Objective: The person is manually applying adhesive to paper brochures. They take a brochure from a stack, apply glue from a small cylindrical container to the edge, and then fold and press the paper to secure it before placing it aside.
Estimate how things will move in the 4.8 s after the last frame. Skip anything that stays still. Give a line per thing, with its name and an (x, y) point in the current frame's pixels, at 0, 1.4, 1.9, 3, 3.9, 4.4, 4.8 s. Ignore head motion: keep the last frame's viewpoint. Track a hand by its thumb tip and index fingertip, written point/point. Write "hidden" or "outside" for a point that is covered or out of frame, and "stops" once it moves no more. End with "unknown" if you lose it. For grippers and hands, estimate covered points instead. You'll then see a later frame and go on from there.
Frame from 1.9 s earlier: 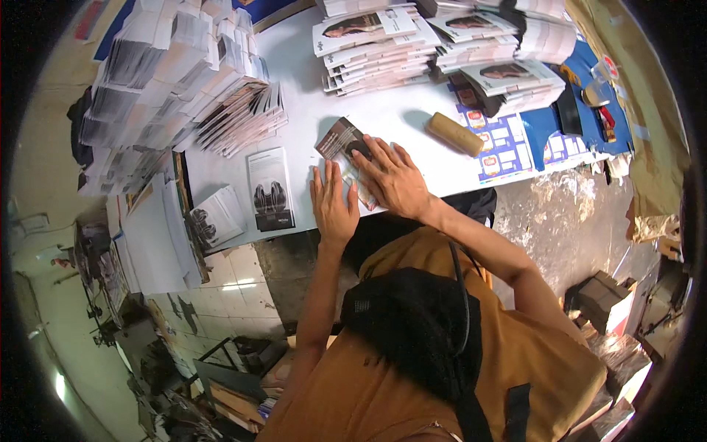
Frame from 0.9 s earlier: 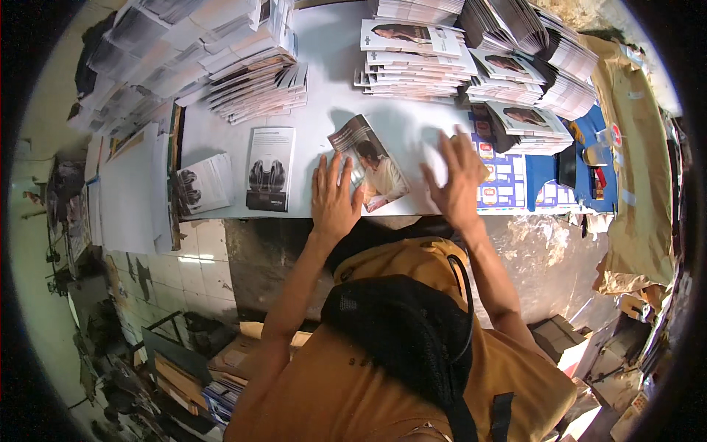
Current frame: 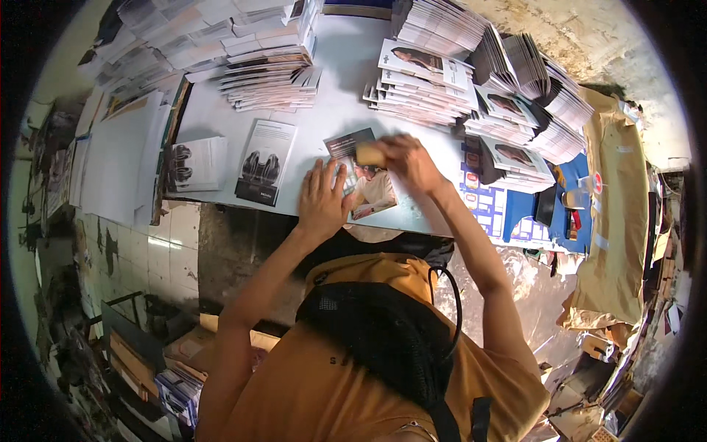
tan cylindrical block: (378, 155) (455, 185) (459, 188) stops
folded paper brochure: (362, 175) (425, 64) stops
folded paper brochure: (265, 162) (265, 162) (279, 169) (352, 176) (398, 175) (379, 173) (366, 177)
left hand: (350, 193)/(342, 165) (391, 131)/(403, 97) (284, 207)/(276, 194) (347, 178)/(345, 143) (398, 191)/(396, 159) (393, 199)/(382, 154) (346, 187)/(339, 162)
right hand: (387, 160)/(376, 140) (447, 193)/(470, 171) (462, 194)/(480, 179) (383, 180)/(379, 182) (433, 175)/(437, 162) (395, 187)/(406, 159) (369, 192)/(377, 161)

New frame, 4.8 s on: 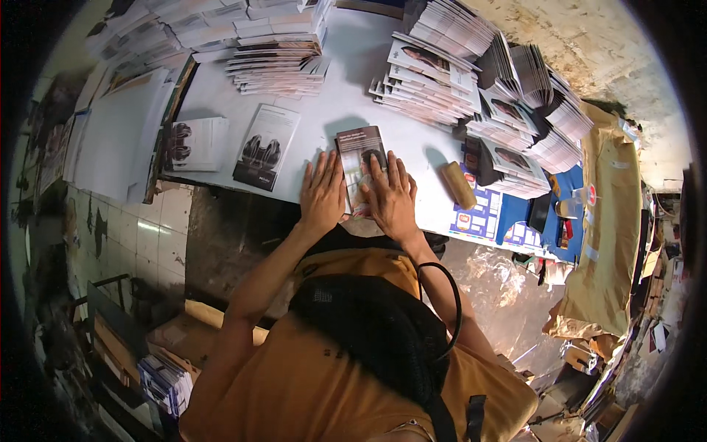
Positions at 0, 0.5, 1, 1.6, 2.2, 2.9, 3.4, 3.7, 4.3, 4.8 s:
tan cylindrical block: (458, 185) (458, 185) (458, 185) (458, 185) (440, 177) (405, 207) (447, 176) (453, 174) (446, 177) (452, 179)
folded paper brochure: (362, 169) (360, 171) (361, 170) (360, 171) (366, 173) (366, 171) (350, 175) (453, 46) (428, 64) (428, 64)
folded paper brochure: (266, 147) (266, 147) (266, 147) (266, 147) (266, 147) (266, 147) (266, 147) (266, 146) (265, 143) (368, 180)
left hand: (342, 178)/(337, 153) (346, 183)/(340, 156) (348, 185)/(340, 157) (350, 187)/(344, 158) (352, 189)/(347, 160) (352, 187)/(349, 156) (343, 172)/(353, 153) (427, 44)/(444, 36) (267, 160)/(243, 136) (355, 203)/(349, 166)

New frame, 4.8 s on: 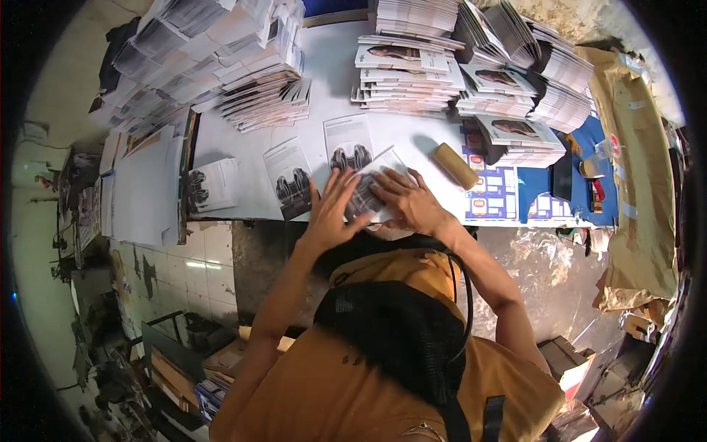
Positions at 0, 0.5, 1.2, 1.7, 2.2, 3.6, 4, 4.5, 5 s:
folded paper brochure: (376, 186) (377, 173) (230, 258) (304, 198) (336, 193) (386, 190) (388, 168) (386, 163) hidden
folded paper brochure: (349, 147) (355, 156) (312, 178) (285, 180) stops
left hand: (369, 210)/(357, 175) (328, 193)/(305, 158) (185, 262)/(207, 212) (297, 187)/(315, 150) (330, 183)/(339, 151) (396, 208)/(397, 171) (397, 181)/(378, 145) (379, 152)/(371, 129) (408, 178)/(407, 150)
right hand: (388, 218)/(377, 184) (407, 189)/(401, 183) (346, 202)/(317, 183) (329, 239)/(345, 208) (373, 197)/(366, 198) (426, 237)/(423, 230) (420, 191)/(425, 186) (477, 318)/(478, 320) (458, 326)/(456, 326)

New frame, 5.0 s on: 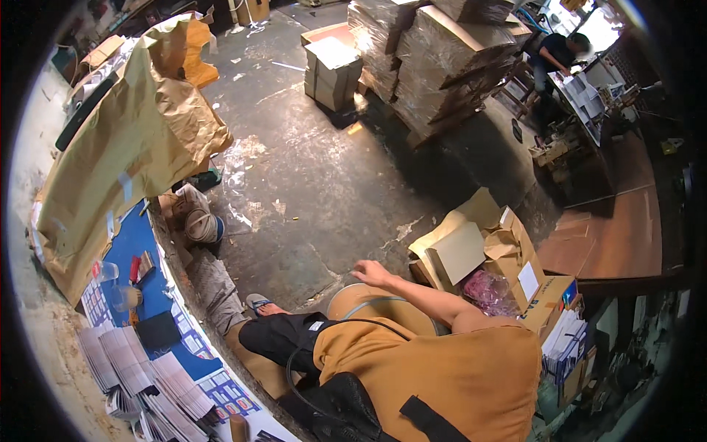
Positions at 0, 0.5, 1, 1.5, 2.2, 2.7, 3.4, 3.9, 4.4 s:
left hand: (271, 440)/outside (271, 429)/(256, 437) (274, 432)/(262, 440) (272, 433)/(259, 441) (273, 441)/outside outside (277, 438)/outside outside outside
right hand: (351, 271)/(354, 265) (262, 312)/(256, 304) (287, 424)/(293, 415) outside/(274, 440) outside/(268, 441) outside (274, 425)/(253, 438) (295, 436)/outside outside

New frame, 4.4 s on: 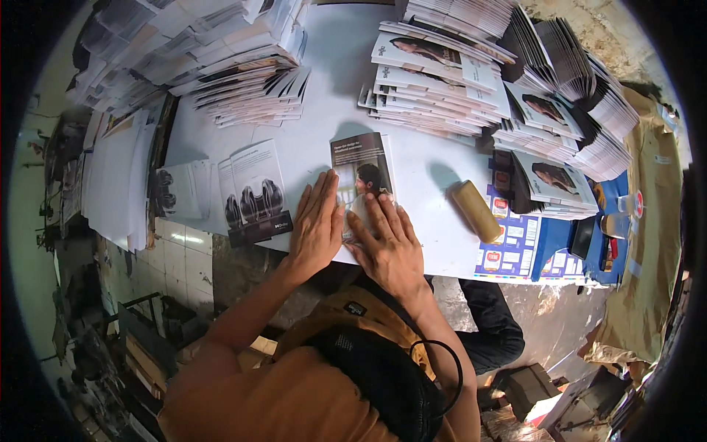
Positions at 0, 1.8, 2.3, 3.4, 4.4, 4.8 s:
tan cylindrical block: (476, 211) (476, 211) (476, 211) (413, 243) (475, 197) (480, 198)
folded paper brochure: (363, 186) (362, 187) (363, 186) (363, 186) (433, 67) (441, 56)
right hand: (353, 241)/(355, 211) (377, 202)/(379, 174) (379, 208)/(383, 176) (425, 253)/(415, 225) (472, 210)/(491, 185) (467, 213)/(499, 183)

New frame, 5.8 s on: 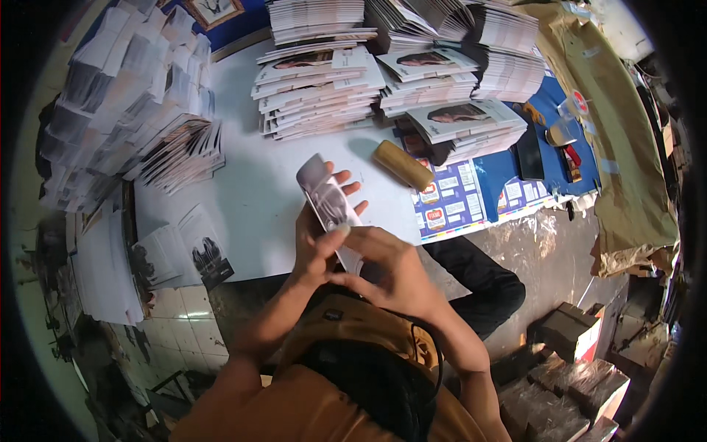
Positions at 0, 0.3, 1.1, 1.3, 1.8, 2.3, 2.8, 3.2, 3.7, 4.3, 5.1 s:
tan cylindrical block: (403, 165) (403, 165) (403, 165) (403, 165) (403, 165) (403, 165) (403, 165) (403, 165) (403, 165) (403, 165) (314, 216)
folded paper brochure: (329, 210) (340, 220) (337, 208) (339, 196) (320, 198) (314, 201) (315, 202) (315, 201) (317, 201) (320, 197) (271, 190)
left hand: (344, 225)/(329, 164) (331, 224)/(346, 170) (344, 271)/(335, 212) (352, 230)/(341, 186) (296, 221)/(275, 192) (294, 225)/(284, 196) (294, 225)/(285, 195) (294, 226)/(289, 197) (296, 225)/(289, 198) (305, 225)/(304, 198) (285, 222)/(269, 197)
right hand: (344, 267)/(343, 236) (339, 266)/(355, 248) (376, 193)/(378, 184) (382, 177)/(378, 176) (330, 217)/(330, 177) (312, 223)/(307, 191) (314, 223)/(308, 192) (314, 223)/(308, 192) (316, 222)/(310, 190) (322, 220)/(319, 188) (314, 207)/(311, 197)

